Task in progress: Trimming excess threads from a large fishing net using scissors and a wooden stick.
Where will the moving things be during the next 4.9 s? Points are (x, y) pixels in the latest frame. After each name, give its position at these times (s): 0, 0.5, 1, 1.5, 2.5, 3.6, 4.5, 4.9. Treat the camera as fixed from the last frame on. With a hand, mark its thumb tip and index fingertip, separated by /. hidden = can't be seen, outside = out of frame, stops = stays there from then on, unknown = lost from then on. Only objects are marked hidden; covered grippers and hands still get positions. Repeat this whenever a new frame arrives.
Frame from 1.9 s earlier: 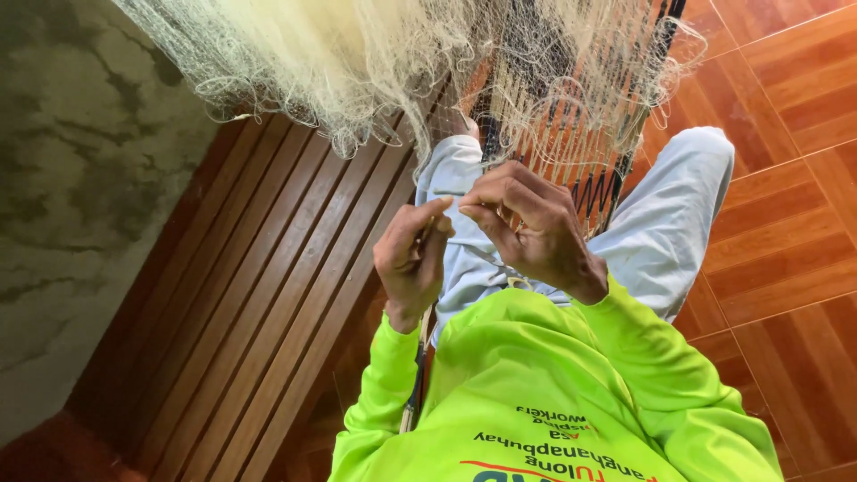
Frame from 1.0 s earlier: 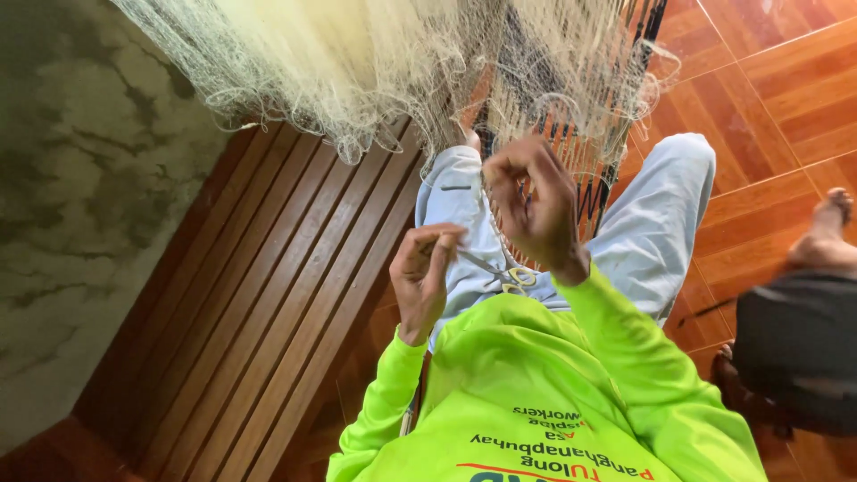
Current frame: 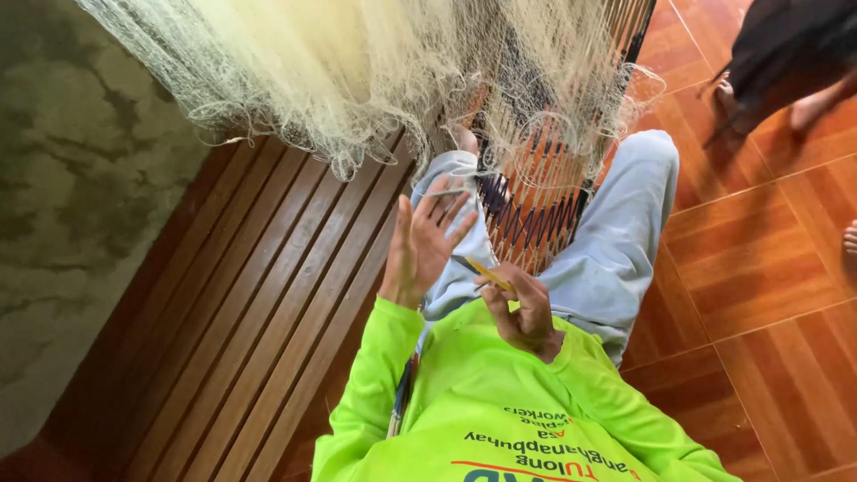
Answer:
white fishing net: (362, 74) (362, 81) (366, 83) (368, 88) (356, 86) (368, 108) (367, 96) (371, 95)
yellow wooden netting stick: (490, 276) (524, 232) (519, 222) (509, 225) (493, 248) (494, 254) (501, 238) (490, 243)
left hand: (396, 195)/(445, 175) (393, 217)/(399, 176) (401, 225)/(406, 216) (395, 224)/(401, 223) (388, 216)/(395, 218) (438, 228)/(416, 238) (436, 219)/(422, 232) (446, 220)/(438, 221)
right hand: (482, 292)/(475, 280) (514, 242)/(488, 243) (485, 209)/(472, 208) (481, 213)/(469, 218) (496, 269)/(488, 257) (502, 266)/(491, 249) (506, 251)/(486, 249) (499, 249)/(490, 262)

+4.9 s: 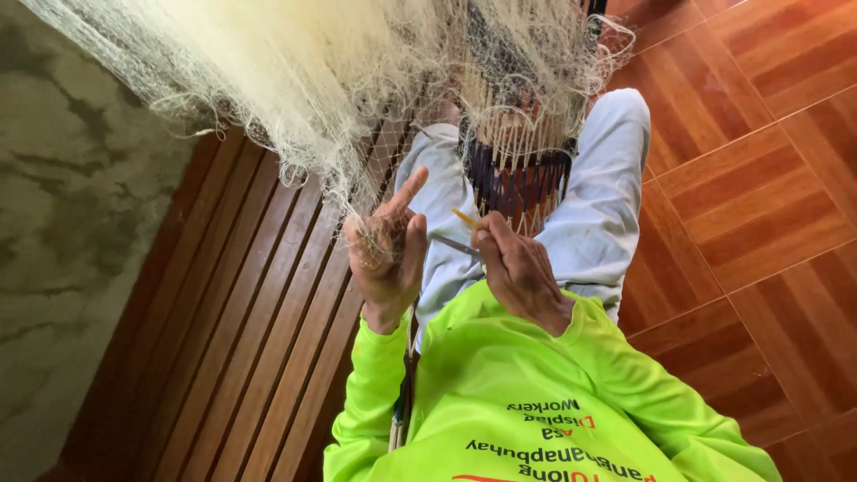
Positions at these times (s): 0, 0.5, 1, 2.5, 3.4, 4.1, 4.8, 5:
white fishing net: (328, 78) (329, 76) (326, 100) (335, 106) (326, 104) (350, 129) (338, 116) (345, 105)
yellow wooden netting stick: (473, 225) (464, 247) (613, 217) (453, 221) (454, 240) (464, 252) (427, 400) (423, 409)
left hand: (420, 208)/(410, 211) (406, 200)/(397, 203) (361, 222)/(362, 233) (356, 222)/(370, 222) (359, 216)/(372, 220) (351, 203)/(365, 207) (410, 218)/(373, 221) (428, 230)/(378, 217)
right hand: (483, 230)/(475, 245) (466, 250)/(475, 281) (639, 226)/(585, 236) (498, 207)/(460, 198) (492, 245)/(455, 226) (488, 250)/(469, 240) (444, 381)/(423, 387) (439, 412)/(418, 411)

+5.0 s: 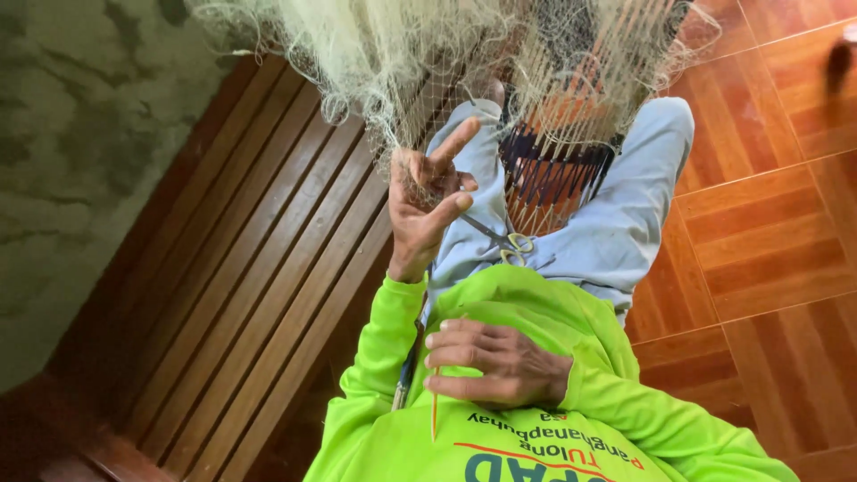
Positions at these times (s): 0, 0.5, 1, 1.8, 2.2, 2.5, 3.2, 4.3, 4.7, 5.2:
white fishing net: (415, 54) (397, 48) (393, 35) outside outside (388, 1) (389, 1) (391, 7) stops
scissors with pale yellow handles: (499, 241) (495, 240) (497, 243) (529, 265) (510, 259) (506, 253) (502, 253) (483, 252) stops
yellow wooden netting stick: (437, 378) (447, 283) stops
left hand: (471, 201)/(423, 178) (437, 208)/(424, 186) (437, 208)/(427, 183) (443, 204)/(437, 181) (444, 202)/(436, 180) (445, 201)/(437, 181) (448, 198)/(438, 178) stops
right hand: (447, 385)/(427, 380) (518, 252)/(507, 238) (515, 260)/(507, 236) (548, 315)/(513, 284) (528, 296)/(496, 273) (521, 287)/(493, 265) (514, 288)/(490, 263) (479, 289)/(470, 248) (476, 287)/(473, 245) (475, 282)/(469, 242)

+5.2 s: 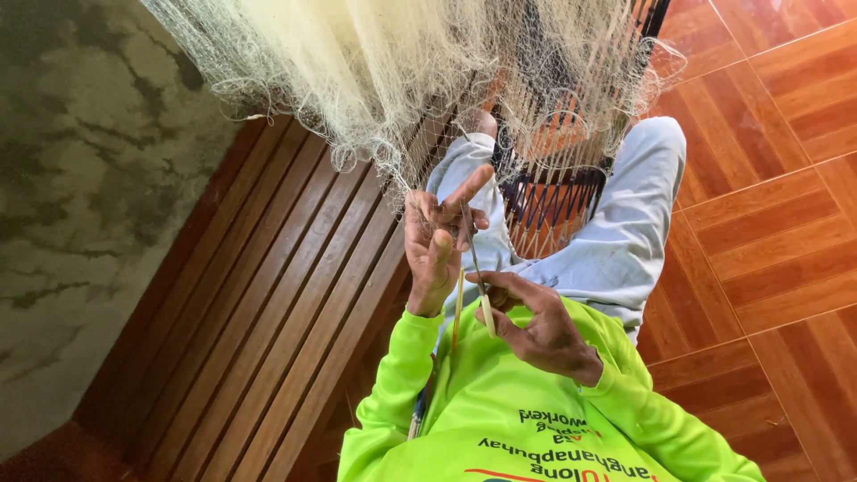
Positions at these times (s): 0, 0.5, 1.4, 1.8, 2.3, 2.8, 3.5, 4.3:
scissors with pale yellow handles: (481, 283) (480, 297) (498, 279) (511, 252) (522, 274) (489, 255) (486, 250) (495, 255)
left hand: (439, 233)/(432, 215) (430, 230)/(428, 215) (417, 225)/(415, 213) (418, 229)/(417, 220) (430, 231)/(422, 220) (434, 226)/(424, 219) (439, 230)/(426, 218) (441, 230)/(426, 212)
right hand: (477, 313)/(468, 275) (490, 326)/(475, 283) (518, 300)/(511, 267) (532, 273)/(530, 235) (557, 295)/(548, 256) (534, 272)/(519, 238) (533, 268)/(520, 235) (539, 271)/(527, 238)

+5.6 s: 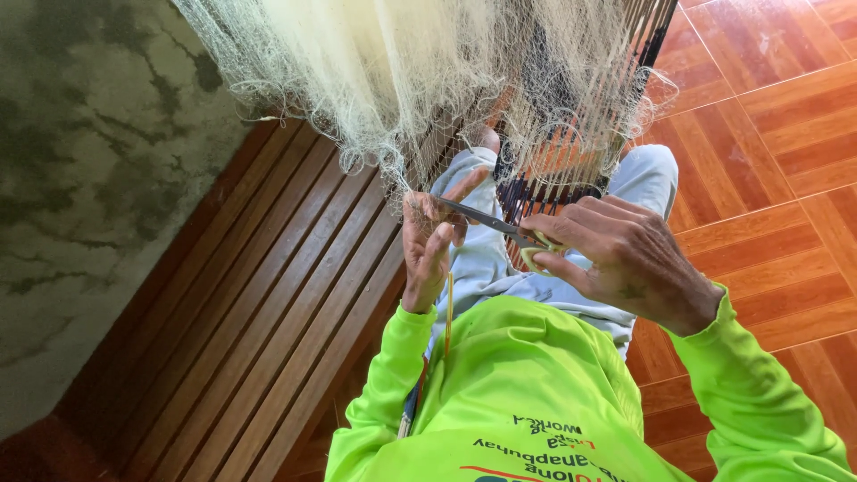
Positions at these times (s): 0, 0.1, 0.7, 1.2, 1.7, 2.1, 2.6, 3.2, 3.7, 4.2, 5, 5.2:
scissors with pale yellow handles: (514, 232) (514, 231) (506, 278) (496, 280) stops
yellow wooden netting stick: (449, 316) (449, 316) (449, 316) (449, 316) (449, 316) (449, 316) hidden hidden (616, 288) (639, 224) (470, 183) (466, 179)
left hand: (454, 225)/(438, 218) (450, 223)/(438, 215) (422, 214)/(421, 207) (432, 221)/(419, 211) (455, 228)/(420, 207) (461, 221)/(423, 204) (458, 217)/(425, 203) (421, 207)/(416, 204) (412, 206)/(412, 200) (411, 211)/(414, 210) (405, 218)/(418, 215) (405, 217)/(420, 214)
right hand: (539, 258)/(527, 227) (540, 258)/(531, 227) (518, 297)/(513, 273) (518, 298)/(506, 277) (516, 296)/(504, 270) (508, 283)/(489, 270) (453, 314)/(421, 324) (459, 322)/(451, 319) (615, 294)/(615, 279) (639, 232)/(614, 221) (498, 175)/(474, 171) (493, 170)/(466, 163)

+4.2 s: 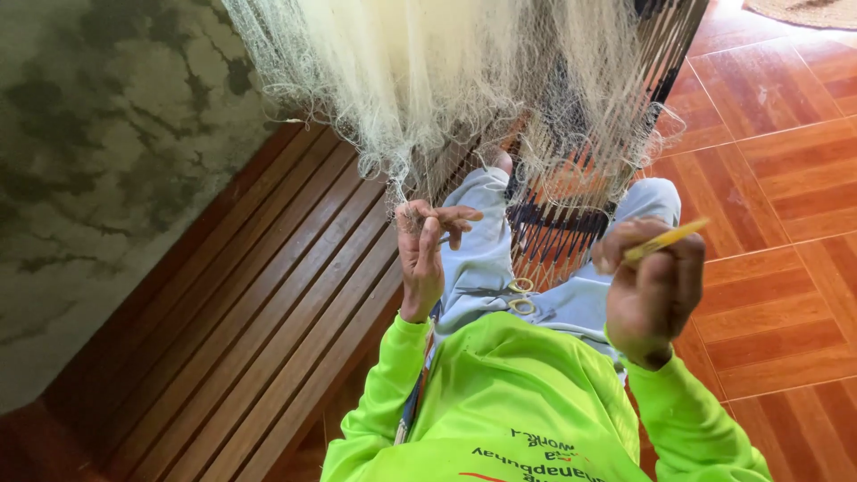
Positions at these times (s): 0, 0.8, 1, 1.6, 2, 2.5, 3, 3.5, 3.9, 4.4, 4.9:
yellow wooden netting stick: (659, 242) (494, 193) (490, 189) (474, 227) (447, 254) (455, 371) (507, 292) (483, 298) (478, 294) (473, 292) (509, 242)
left hand: (431, 218)/(433, 218) (425, 224)/(437, 222) (425, 223)/(440, 222) (452, 229)/(460, 224) (449, 234)/(454, 224) (446, 225)/(448, 222) (440, 223)/(457, 230) (445, 216)/(460, 225) (443, 217)/(456, 222) (471, 219)/(459, 222) (473, 217)/(461, 220)
right hand: (657, 251)/(632, 240) (520, 189)/(498, 183) (516, 184)/(490, 175) (489, 229)/(479, 213) (450, 228)/(445, 230) (447, 373)/(429, 362) (495, 271)/(486, 247) (486, 274)/(472, 254) (476, 274)/(468, 255) (471, 275)/(463, 260) (498, 236)/(490, 220)

